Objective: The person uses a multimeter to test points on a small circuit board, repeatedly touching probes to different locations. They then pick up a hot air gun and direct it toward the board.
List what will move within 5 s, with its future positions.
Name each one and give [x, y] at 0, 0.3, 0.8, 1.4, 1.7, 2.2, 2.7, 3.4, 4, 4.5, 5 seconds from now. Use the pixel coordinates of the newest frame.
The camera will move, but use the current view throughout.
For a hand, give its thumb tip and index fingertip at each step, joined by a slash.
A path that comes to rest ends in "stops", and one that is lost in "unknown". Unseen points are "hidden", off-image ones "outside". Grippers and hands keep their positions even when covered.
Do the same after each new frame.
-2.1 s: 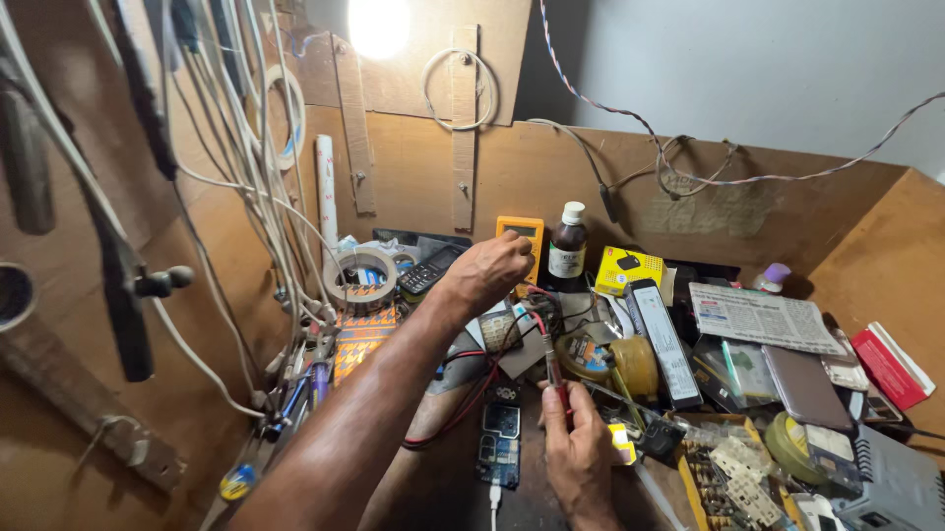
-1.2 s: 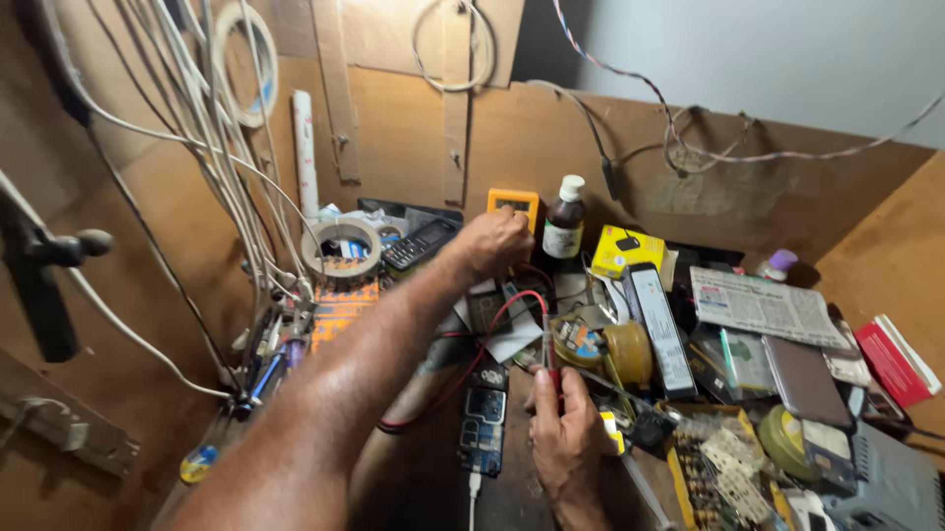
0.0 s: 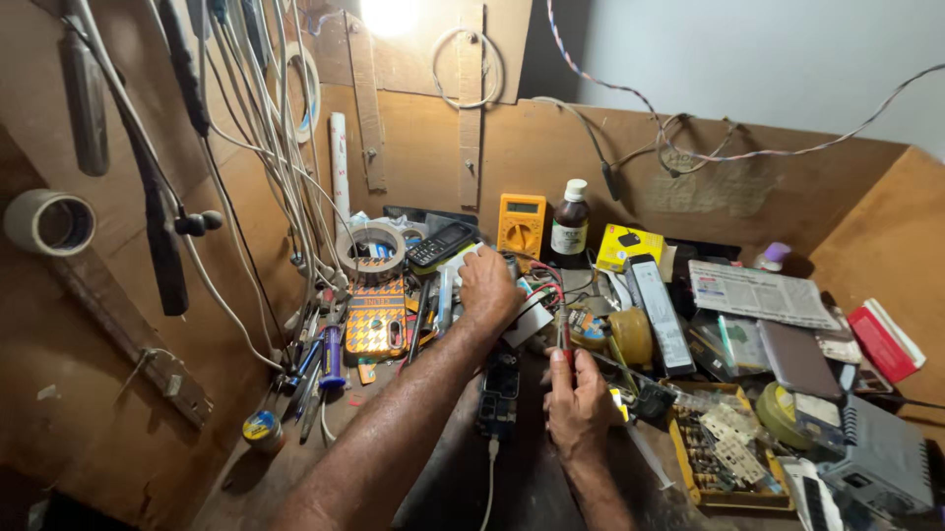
red multimeter probe: [564, 342] [563, 343] [512, 351] [424, 338] [438, 348] [446, 355] [436, 358] [435, 378] stops
black multimeter probe: hidden hidden [534, 368] [557, 360] [545, 367] [535, 360] [540, 364] [546, 402] stops
left hand: [521, 296]/[488, 261] [496, 288]/[471, 260] [533, 353]/[514, 358] [428, 328]/[430, 319] [457, 358]/[455, 348] [467, 369]/[468, 362] [456, 367]/[455, 359] [447, 387]/[447, 382] [448, 390]/[447, 385] stops
right hand: [557, 355]/[547, 356] [556, 359]/[546, 366] [521, 382]/[528, 357] [550, 367]/[536, 367] [524, 386]/[523, 371] [509, 383]/[511, 372] [517, 379]/[517, 367] [517, 417]/[515, 407] [511, 419]/[509, 410] stops

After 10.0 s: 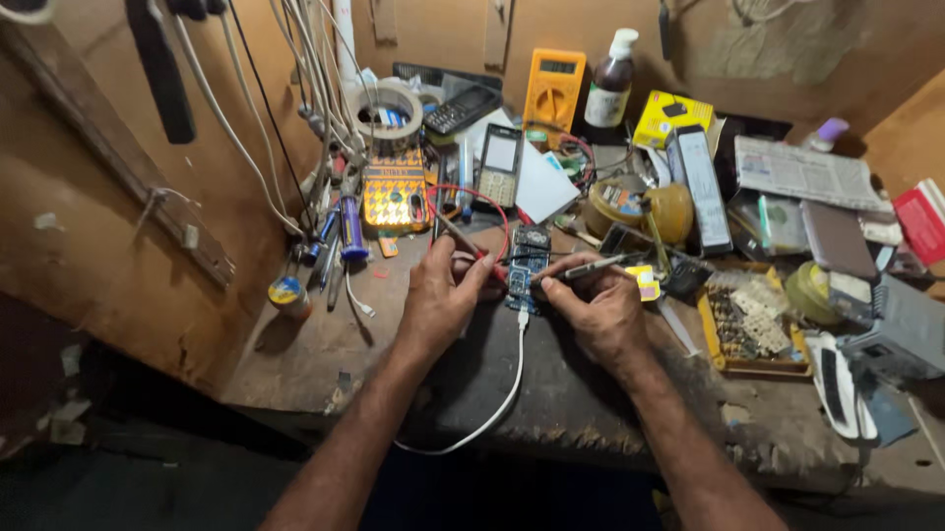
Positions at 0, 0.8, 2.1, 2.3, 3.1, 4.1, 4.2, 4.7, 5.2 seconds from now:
red multimeter probe: [471, 248] [471, 241] [470, 244] [469, 245] [465, 244] [503, 192] [503, 192] [545, 205] [571, 266]
black multimeter probe: [585, 268] [583, 265] [584, 266] [582, 268] [579, 271] [461, 215] [465, 210] [442, 238] [454, 245]
left hand: [486, 261]/[480, 259] [490, 253]/[485, 252] [486, 255]/[482, 254] [485, 256]/[482, 254] [483, 258]/[480, 258] [481, 226]/[465, 222] [481, 230]/[476, 218] [456, 243]/[449, 236] [478, 257]/[464, 246]
right hand: [548, 283]/[548, 276] [548, 277]/[546, 273] [544, 282]/[542, 277] [544, 285]/[541, 280] [542, 285]/[539, 279] [504, 239]/[487, 237] [504, 242]/[488, 240] [538, 231]/[529, 229] [545, 279]/[543, 273]

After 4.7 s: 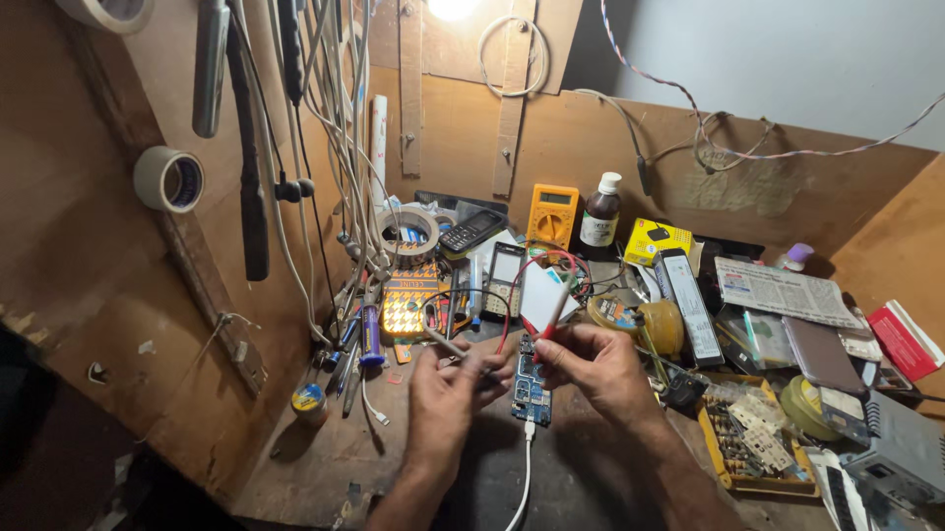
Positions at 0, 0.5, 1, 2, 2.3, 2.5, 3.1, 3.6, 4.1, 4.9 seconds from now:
red multimeter probe: [551, 323] [577, 379] [574, 380] [571, 383] [573, 382] [572, 384] [574, 385] [572, 386] [571, 387] [584, 379]
black multimeter probe: [459, 351] [469, 358] [478, 356] [472, 358] [472, 359] [470, 359] [473, 359] [472, 359] [473, 361] [466, 357]
left hand: [471, 356]/[465, 349] [491, 369]/[478, 358] [499, 364]/[485, 359] [495, 372]/[483, 362] [493, 370]/[482, 361] [493, 371]/[480, 360] [496, 371]/[484, 364] [497, 372]/[485, 360] [495, 373]/[484, 364] [482, 367]/[474, 361]
right hand: [546, 347]/[537, 344] [553, 390]/[550, 384] [553, 391]/[551, 383] [546, 397]/[546, 389] [546, 396]/[546, 388] [546, 397]/[545, 388] [546, 395]/[545, 390] [545, 398]/[546, 391] [545, 399]/[546, 393] [565, 389]/[563, 378]

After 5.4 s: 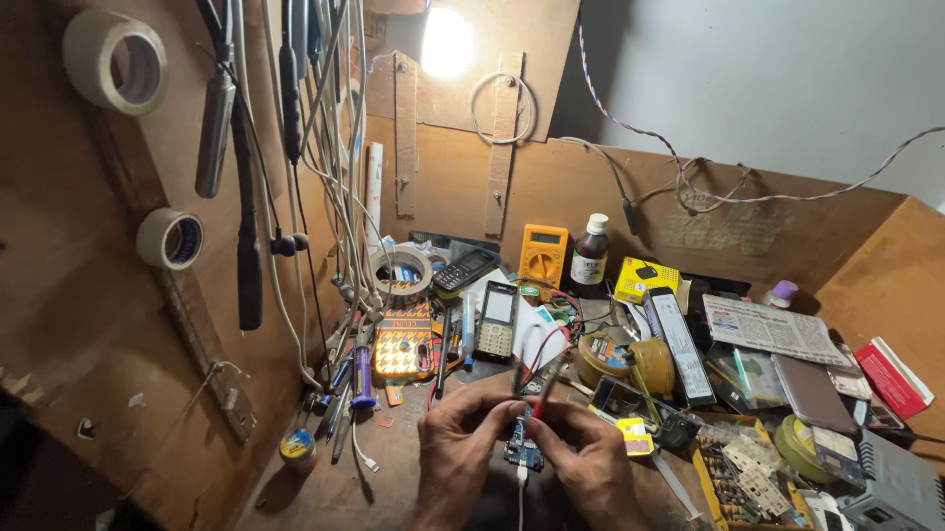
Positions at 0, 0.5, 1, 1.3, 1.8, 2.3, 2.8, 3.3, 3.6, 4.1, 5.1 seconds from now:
red multimeter probe: [543, 397] [584, 373] [603, 375] [638, 389] [474, 321] [441, 357] [440, 350] [438, 350] [438, 347] [439, 355] [510, 328]
black multimeter probe: [517, 386] [574, 367] [578, 383] [628, 420] [482, 390] [418, 356] [427, 351] [426, 351] [423, 346] [425, 352] [422, 376]
left hand: [515, 407]/[517, 400] [532, 386]/[550, 364] [524, 290]/[524, 285] [559, 309]/[566, 299] [483, 319]/[507, 339] [427, 361]/[436, 356] [451, 356]/[461, 355] [452, 354]/[463, 357] [451, 355]/[462, 356] [445, 355]/[459, 358] [438, 384]/[448, 367]
right hand: [531, 429]/[529, 411] [557, 395]/[551, 385] [589, 388]/[576, 374] [641, 411]/[614, 411] [498, 389]/[488, 385] [565, 282]/[567, 289] [534, 258]/[543, 266] [549, 264]/[546, 267] [539, 260]/[546, 266] [529, 260]/[538, 263] [517, 351]/[505, 348]

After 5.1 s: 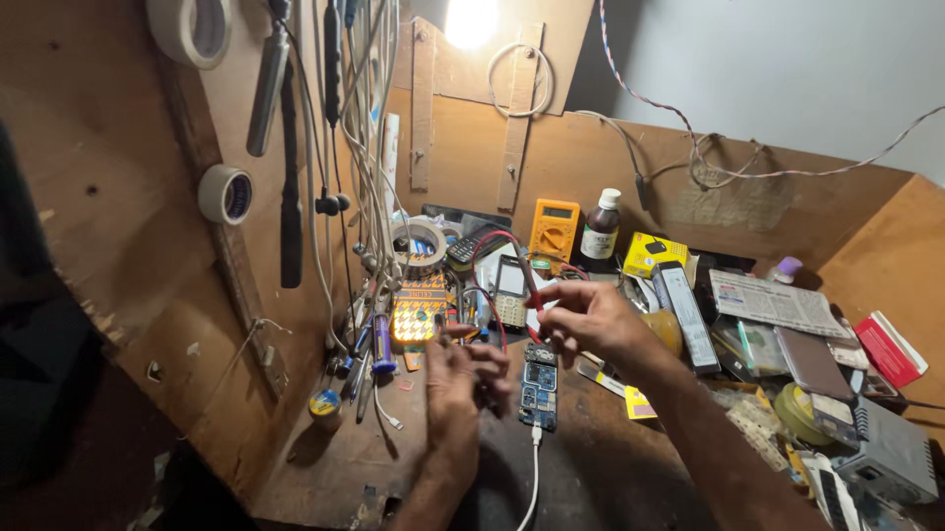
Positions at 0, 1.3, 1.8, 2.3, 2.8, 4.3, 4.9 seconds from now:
red multimeter probe: [533, 292] [577, 348] [486, 308] [441, 331] [491, 339] [485, 364] [486, 365]
black multimeter probe: [447, 338] [494, 334] [524, 340] [575, 240] [543, 288] [579, 364] [579, 365]
left hand: [463, 345]/[472, 330] [504, 343]/[507, 333] [517, 322]/[519, 326] [446, 328]/[429, 309] [497, 339]/[488, 326] [488, 359]/[477, 350] [492, 360]/[481, 354]
right hand: [540, 314]/[528, 311] [570, 361]/[563, 356] [546, 364]/[531, 333] [574, 265]/[561, 269] [536, 322]/[530, 313] [554, 386]/[557, 380] [553, 385]/[557, 380]

